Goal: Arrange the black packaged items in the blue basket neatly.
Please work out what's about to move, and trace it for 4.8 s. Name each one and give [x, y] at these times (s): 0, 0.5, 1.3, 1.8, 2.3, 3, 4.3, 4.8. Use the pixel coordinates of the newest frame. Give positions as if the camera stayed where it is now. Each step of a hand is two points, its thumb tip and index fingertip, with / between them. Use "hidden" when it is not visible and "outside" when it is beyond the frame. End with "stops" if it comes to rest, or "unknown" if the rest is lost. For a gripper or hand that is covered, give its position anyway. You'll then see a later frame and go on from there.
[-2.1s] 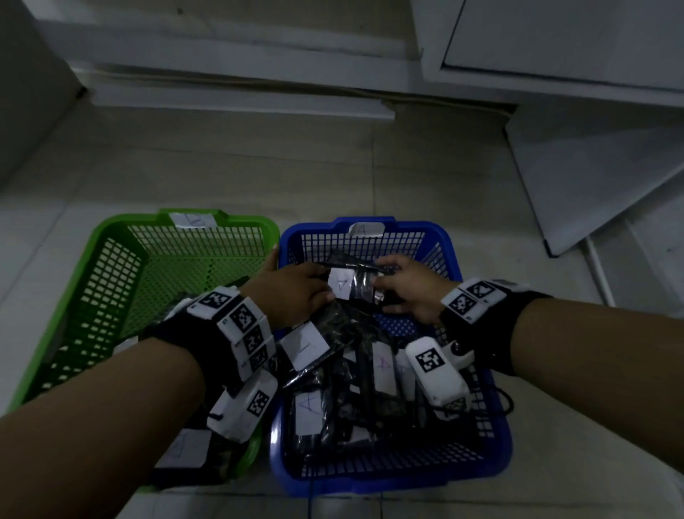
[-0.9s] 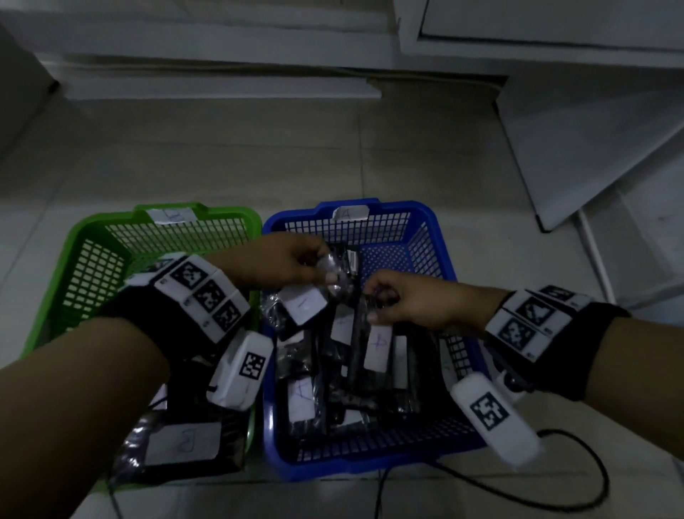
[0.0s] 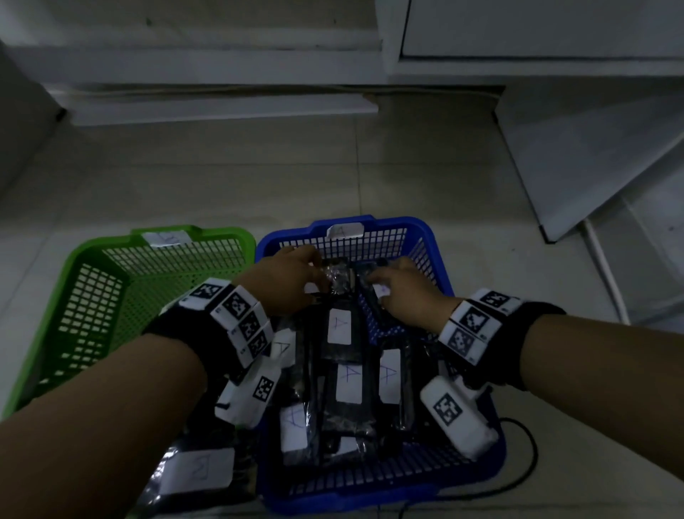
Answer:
black packet labelled A: [324, 280] [322, 274] [314, 273] [302, 255] [312, 273] [319, 272] [312, 272] [312, 272]
black packet labelled A: [376, 287] [374, 287] [381, 266] [368, 279] hidden hidden hidden hidden
black packet labelled A: [341, 329] [341, 329] [341, 329] [341, 329] [332, 329] [365, 285] stops
black packet labelled A: [392, 380] [392, 380] [392, 380] [392, 380] [392, 380] [392, 380] [395, 273] [391, 271]
left hand: [318, 297]/[329, 289] [313, 294]/[321, 290] [292, 271]/[311, 273] [275, 247]/[287, 243] [291, 262]/[310, 265] [296, 281]/[316, 267] [338, 367]/[359, 332] [336, 359]/[355, 326]
right hand: [381, 300]/[369, 278] [384, 317]/[375, 287] [385, 279]/[387, 263] [383, 266]/[378, 253] [332, 325]/[343, 315] [388, 288]/[371, 290] [395, 246]/[388, 235] [394, 289]/[388, 270]

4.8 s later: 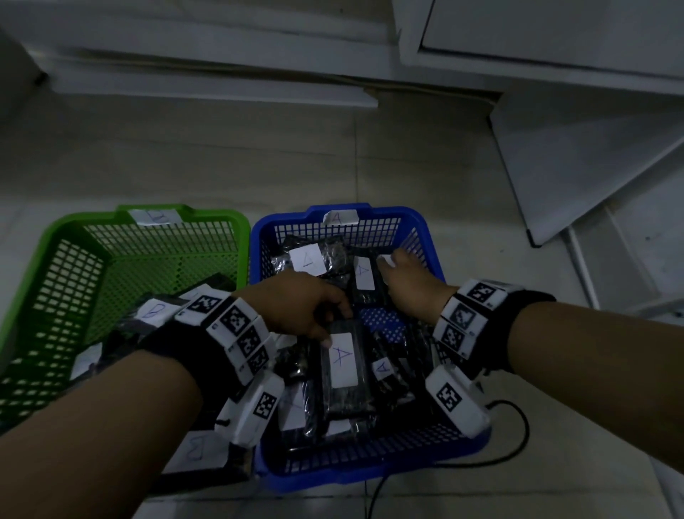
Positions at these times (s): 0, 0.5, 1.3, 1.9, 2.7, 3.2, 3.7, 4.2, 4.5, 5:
black packet labelled A: [311, 259] [321, 258] [323, 252] [302, 251] stops
black packet labelled A: [344, 366] [374, 280] [369, 267] [358, 267] stops
small black packet labelled A: [385, 371] [385, 371] [385, 371] [376, 350] [389, 254] [393, 265] stops
black packet with yellowish A label: [284, 341] [284, 341] [284, 341] [284, 341] [284, 341] [283, 347] [279, 343] [274, 344] [289, 343] [273, 270]
black packet labelled A: hidden [324, 379] [324, 379] [324, 379] [324, 379] [324, 379] [324, 379] [321, 380] [350, 380] [328, 320]
left hand: [332, 347]/[351, 315] [321, 278]/[323, 232] [313, 274]/[317, 222] [313, 328]/[311, 288] [315, 326]/[309, 297] [289, 352]/[313, 290] [282, 338]/[295, 298] [279, 349]/[298, 305] [284, 343]/[293, 309] [272, 269]/[273, 242]
right hand: [389, 281]/[383, 263] [372, 276]/[374, 268] [385, 292]/[379, 254] [369, 370]/[368, 330] [389, 257]/[391, 233] [396, 268]/[393, 259] [329, 342]/[322, 313] [303, 336]/[296, 326] [325, 324]/[309, 307] [336, 292]/[335, 290]

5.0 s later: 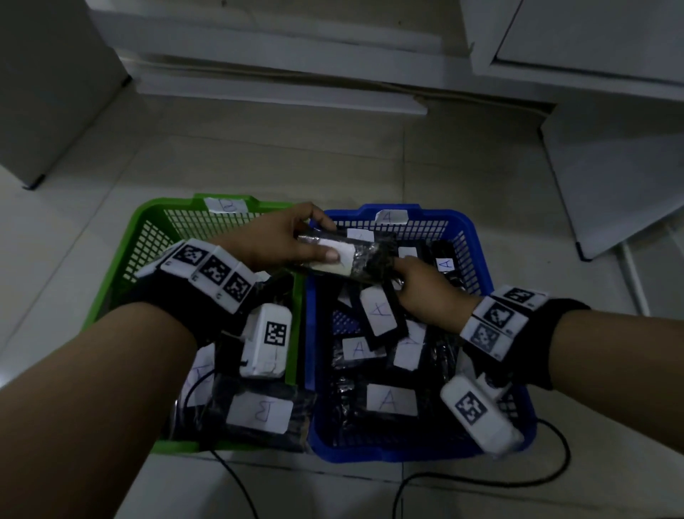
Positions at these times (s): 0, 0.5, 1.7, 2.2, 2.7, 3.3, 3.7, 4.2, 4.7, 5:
black packet with yellowish A label: [342, 257] [345, 256] [353, 236] [348, 234] [350, 235] [347, 245] [350, 250] [358, 270] [358, 281] [361, 284]
black packet labelled A: [377, 312] [385, 310] [414, 364] stops
black packet labelled A: hidden hidden [367, 330] [360, 313] [357, 310] [361, 321] stops
black packet labelled A: hidden hidden hidden hidden hidden [366, 263] [371, 301] [364, 295] hidden hidden
left hand: [335, 258]/[334, 234] [341, 256]/[341, 244] [345, 232]/[335, 231] [337, 229]/[330, 230] [339, 228]/[332, 229] [341, 241]/[336, 238] [339, 239]/[341, 233] [348, 291]/[352, 252] [352, 296]/[340, 264] [358, 295]/[343, 271]
right hand: [386, 287]/[384, 285] [403, 275]/[392, 276] [392, 338]/[376, 312] [376, 303]/[364, 293] [379, 325]/[368, 295] [394, 277]/[381, 276] [395, 288]/[404, 278] [401, 295]/[389, 279] [401, 313]/[380, 314] [407, 299]/[388, 298]

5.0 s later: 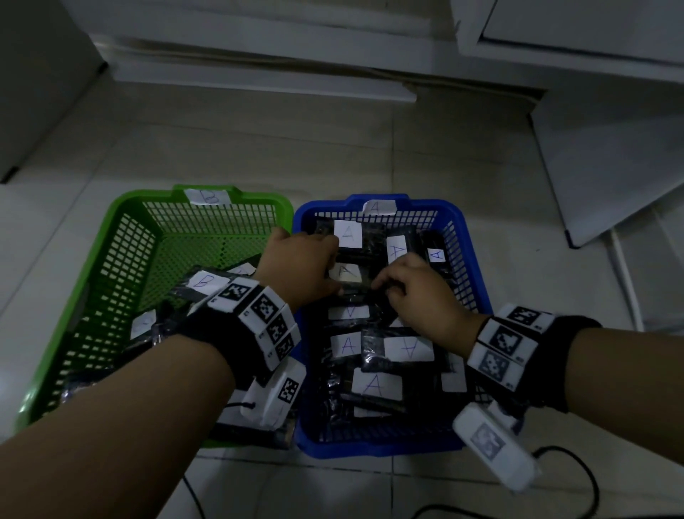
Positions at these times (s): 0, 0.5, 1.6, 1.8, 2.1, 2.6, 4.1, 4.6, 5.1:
black packet labelled A: [402, 349] [394, 351] [366, 326] [366, 324] [361, 328] hidden [361, 328] [355, 321] [366, 321]
black packet labelled A: [346, 345] [346, 345] [346, 345] [346, 345] [346, 345] [349, 348] [347, 357] [347, 344] [357, 355]
left hand: [345, 287]/[330, 262] [327, 290]/[340, 281] [331, 362]/[356, 351] [332, 354]/[360, 349] [330, 354]/[356, 350] [322, 310]/[339, 319] [330, 335]/[353, 325] [330, 319]/[339, 308] [362, 327]/[376, 316]
right hand: [395, 290]/[376, 289] [390, 383]/[382, 330] [379, 358]/[374, 320] [384, 357]/[385, 312] [413, 344]/[407, 322] [361, 348]/[348, 324] [381, 387]/[371, 381] [359, 335]/[365, 334] [415, 370]/[418, 326]

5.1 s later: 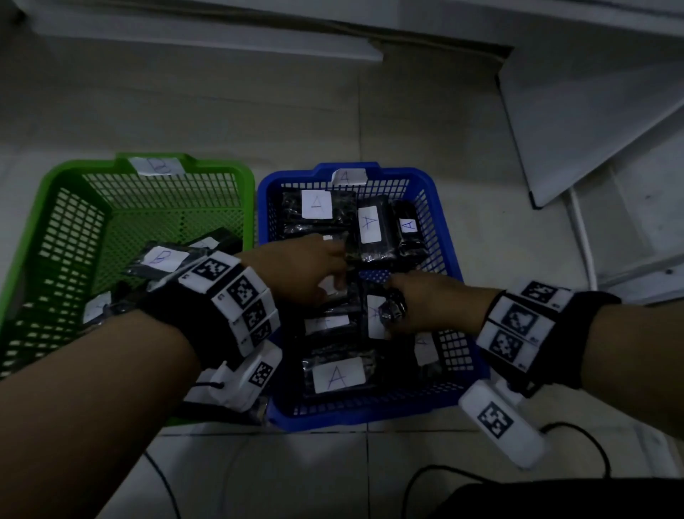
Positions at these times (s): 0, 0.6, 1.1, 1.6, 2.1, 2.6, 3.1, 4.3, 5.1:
black packet labelled A: [339, 375] [339, 375] [339, 375] [339, 375] [339, 375] [339, 375] [337, 356] [327, 288] [381, 290]
black packet labelled A: [378, 316] [378, 315] [376, 300] [376, 300] [377, 301] [378, 302] [376, 300] [376, 300] hidden
black packet labelled A: [425, 349] hidden hidden hidden hidden [431, 321] [417, 315] [422, 287] [422, 287]
left hand: [331, 294]/[346, 284] [345, 322]/[362, 319] [344, 322]/[363, 316] [339, 334]/[368, 324] [339, 339]/[370, 323] [358, 334]/[376, 324] [337, 351]/[347, 329] [323, 267]/[335, 258] [367, 293]/[382, 274]
right hand: [386, 333]/[388, 292] [386, 345]/[385, 282] [384, 330]/[385, 282] [390, 294]/[390, 272] [388, 316]/[396, 283] [390, 305]/[396, 276] [406, 281]/[389, 268] [359, 370]/[332, 341] [404, 306]/[399, 299]

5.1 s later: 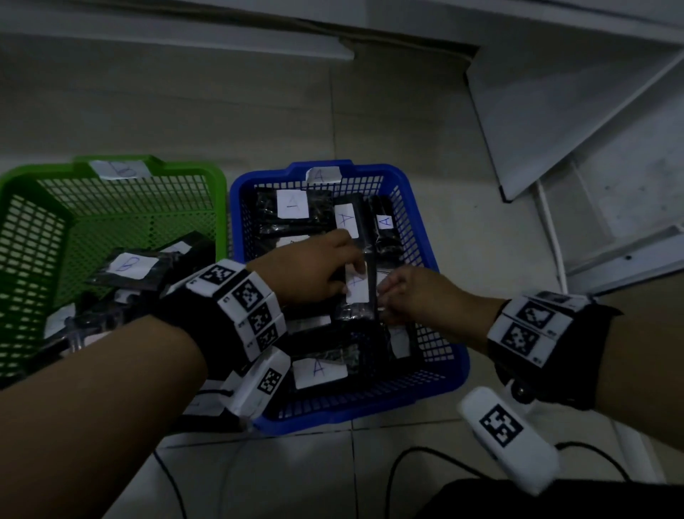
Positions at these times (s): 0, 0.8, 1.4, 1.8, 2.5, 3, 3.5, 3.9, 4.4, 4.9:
black packet labelled A: [359, 287] [366, 292] [375, 281] [379, 270] [392, 277] hidden hidden hidden [388, 279] [388, 279]
left hand: [345, 290]/[360, 271] [341, 319]/[366, 292] [343, 326]/[365, 323] [345, 322]/[376, 308] [358, 313]/[385, 287] [354, 320]/[374, 300] [344, 313]/[360, 304] [342, 321]/[364, 303] [330, 355]/[333, 329] [323, 336]/[322, 317]
right hand: [383, 302]/[378, 295] [399, 304]/[378, 292] [410, 345]/[385, 330] [409, 340]/[388, 313] [409, 272]/[409, 253] [390, 324]/[373, 271] [404, 317]/[383, 281] [412, 298]/[393, 270] [445, 340]/[422, 324] [445, 348]/[422, 326]

